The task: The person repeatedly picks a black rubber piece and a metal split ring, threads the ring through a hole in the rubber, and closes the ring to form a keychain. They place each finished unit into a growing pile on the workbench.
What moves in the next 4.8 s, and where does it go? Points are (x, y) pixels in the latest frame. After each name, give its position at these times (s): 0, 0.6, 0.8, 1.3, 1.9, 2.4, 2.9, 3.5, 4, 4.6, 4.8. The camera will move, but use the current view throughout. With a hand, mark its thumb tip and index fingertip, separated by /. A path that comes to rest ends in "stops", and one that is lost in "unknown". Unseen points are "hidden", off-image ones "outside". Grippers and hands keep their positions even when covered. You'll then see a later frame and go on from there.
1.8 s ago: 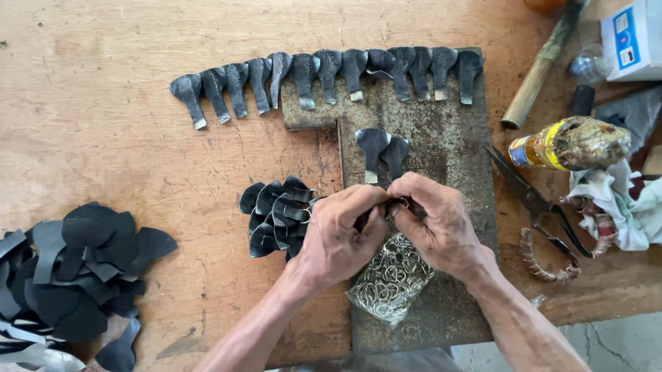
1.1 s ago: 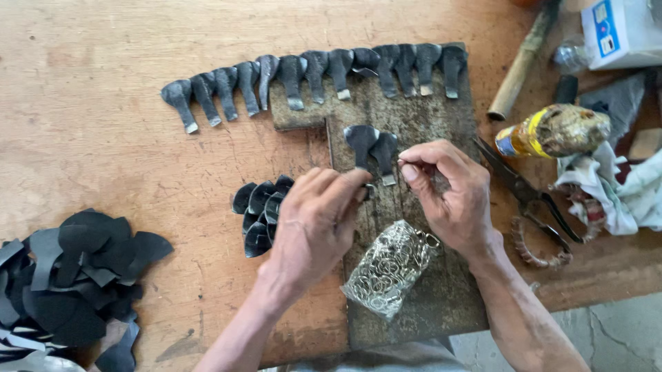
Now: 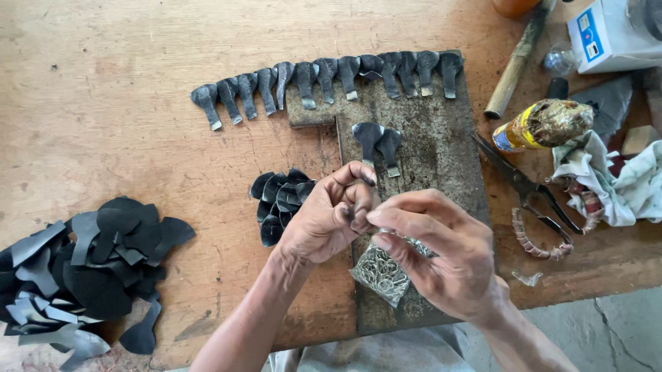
left hand: (343, 209)/(374, 175) (360, 202)/(376, 181) (358, 199)/(376, 182) (361, 205)/(381, 192) (342, 205)/(380, 200) (355, 196)/(382, 194) (349, 192)/(389, 192) (354, 194)/(383, 211) (344, 190)/(394, 211) (338, 188)/(379, 220) (344, 191)/(377, 218)
right hand: (378, 242)/(376, 220) (374, 209)/(372, 199) (365, 206)/(372, 201) (369, 214)/(376, 206) (383, 205)/(389, 201) (367, 204)/(374, 195) (357, 222)/(379, 202) (362, 206)/(373, 198) (372, 210)/(377, 202) (370, 210)/(365, 196) (362, 204)/(363, 192)

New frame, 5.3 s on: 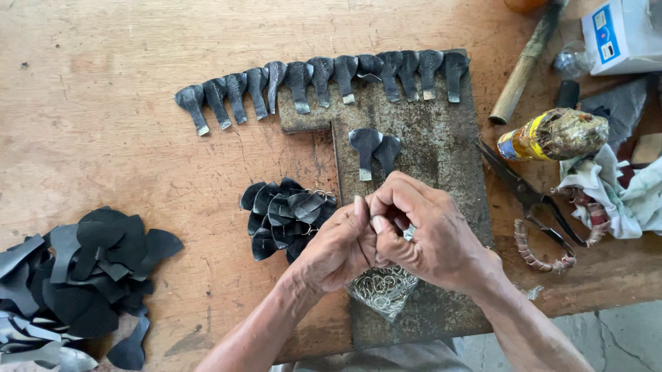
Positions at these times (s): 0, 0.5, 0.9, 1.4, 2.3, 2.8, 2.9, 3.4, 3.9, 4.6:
black rubber piece: (364, 147) (364, 147) (372, 146) (363, 195) (354, 187) (349, 187) (349, 187) (350, 189) (351, 195) (354, 213)
metal split ring: hidden (434, 236) (434, 236) (428, 235) (392, 174) (382, 177) (381, 178) (375, 188) (372, 191) (376, 202)
left hand: (353, 196)/(396, 213) (363, 174)/(356, 197) (367, 150)/(371, 108) (348, 175)/(359, 189) (363, 193)/(360, 167) (360, 189)/(352, 176) (359, 190)/(351, 175) (361, 188)/(351, 172) (361, 193)/(350, 188) (383, 217)/(376, 188)
right hand: (381, 222)/(386, 217) (424, 181)/(435, 180) (428, 175)/(440, 178) (428, 241)/(432, 225) (404, 174)/(402, 161) (396, 181)/(390, 164) (387, 192)/(386, 165) (381, 204)/(381, 173) (377, 207)/(374, 184) (385, 199)/(386, 183)

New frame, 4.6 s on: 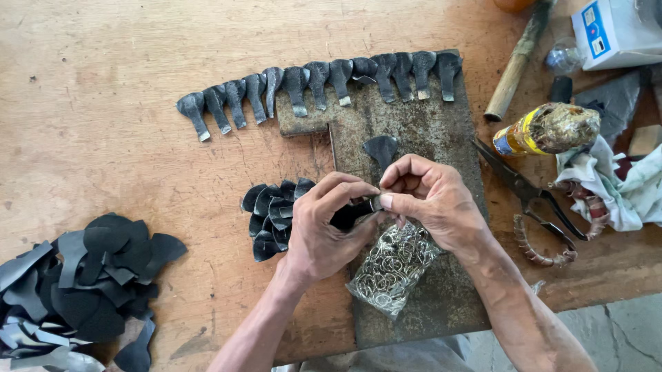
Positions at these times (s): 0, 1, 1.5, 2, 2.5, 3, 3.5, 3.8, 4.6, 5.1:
black rubber piece: (354, 213) (363, 190) (363, 183) (367, 186) (368, 186) (368, 186) stops
metal split ring: (376, 203) (379, 196) (377, 186) (387, 185) (387, 185) (389, 186) (390, 187) (387, 187) stops
left hand: (383, 217)/(375, 189) (372, 202)/(357, 186) (367, 193)/(362, 191) (344, 181)/(348, 157) (351, 185)/(353, 165) (346, 180)/(352, 169) (335, 172)/(361, 175) (357, 187)/(366, 180) (364, 198)/(356, 194) (367, 199)/(367, 182)
right hand: (385, 199)/(385, 184) (389, 200)/(383, 186) (385, 198)/(377, 177) (389, 191)/(383, 175) (389, 189)/(383, 175) (388, 189)/(382, 176) (387, 191)/(383, 178) (387, 194)/(384, 181) (382, 193)/(395, 194) (384, 198)/(375, 178)

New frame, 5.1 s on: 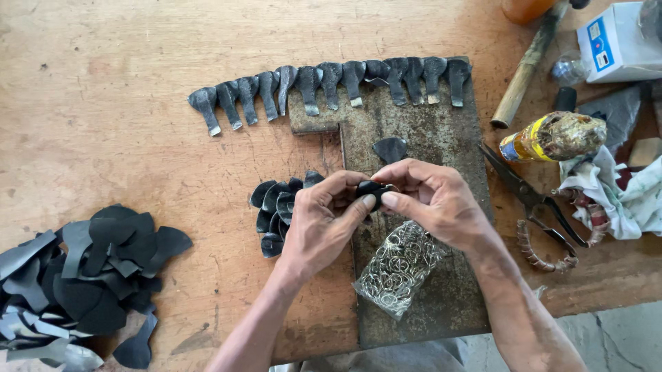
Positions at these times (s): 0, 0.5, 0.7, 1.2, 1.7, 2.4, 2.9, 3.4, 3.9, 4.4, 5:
black rubber piece: (370, 192) (369, 200) (365, 209) (359, 201) (320, 185) (313, 176) stops
black rubber piece: (391, 151) (391, 151) (391, 151) (391, 151) (391, 151) (379, 166) (374, 178) (375, 183) (371, 189) stops
metal split ring: (388, 188) (383, 200) (376, 205) (374, 190) (334, 184) hidden hidden hidden hidden hidden hidden
metal split ring: hidden hidden hidden hidden (425, 229) (412, 174) (406, 180) (403, 183) (394, 188) (389, 191) (395, 186)
left hand: (371, 200)/(372, 184) (367, 210)/(373, 201) (371, 209)/(369, 214) (370, 194)/(370, 187) (314, 203)/(300, 174) (374, 166)/(376, 162) (367, 186)/(365, 170) (367, 184)/(374, 170) (374, 192)/(380, 178) (385, 198)/(386, 181) (384, 199)/(389, 181)
right hand: (388, 200)/(380, 180) (382, 206)/(380, 204) (380, 210)/(378, 209) (377, 194)/(371, 183) (425, 233)/(424, 219) (417, 174)/(416, 161) (410, 191)/(409, 170) (407, 195)/(406, 171) (401, 200)/(401, 176) (392, 210)/(394, 187) (396, 198)/(401, 180)

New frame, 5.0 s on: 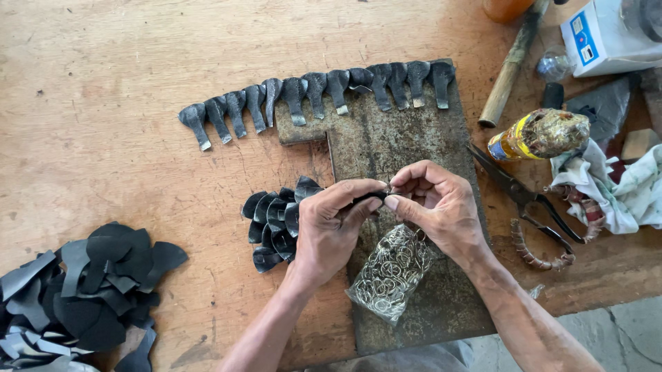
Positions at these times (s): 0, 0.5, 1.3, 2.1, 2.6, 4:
black rubber piece: (366, 197) (364, 187) (370, 186) (377, 190) (379, 190) (384, 195)
metal split ring: (389, 189) (379, 188) (387, 189) (395, 187) (398, 187) (405, 190)
left hand: (378, 204)/(381, 186) (396, 217)/(364, 180) (375, 204)/(371, 195) (356, 184)/(360, 164) (353, 179)/(360, 164) (366, 185)/(380, 182)

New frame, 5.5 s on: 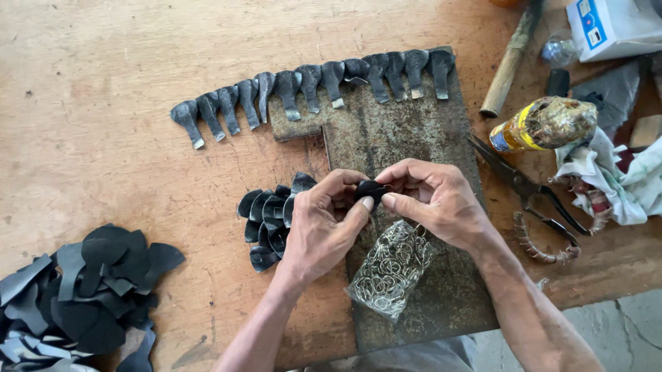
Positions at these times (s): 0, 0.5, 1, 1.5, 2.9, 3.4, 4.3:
black rubber piece: (370, 192) (373, 208) (370, 188) (373, 196) (299, 231) stops
metal split ring: (386, 189) (375, 199) (390, 187) hidden (308, 214) stops
row of black rubber pieces: (309, 84) (309, 84) (309, 84) (309, 84) (295, 90) (306, 92) (363, 80)
left hand: (369, 200)/(367, 184) (371, 207)/(364, 217) (346, 179)/(362, 174) (367, 203)/(370, 199) (231, 113)/(222, 83) (277, 111)/(267, 83) (324, 102)/(317, 61)
right hand: (387, 201)/(381, 183) (382, 205)/(382, 206) (385, 194)/(383, 179) (384, 201)/(377, 191) (283, 81)/(309, 72) (285, 78)/(299, 76) (426, 63)/(452, 34)

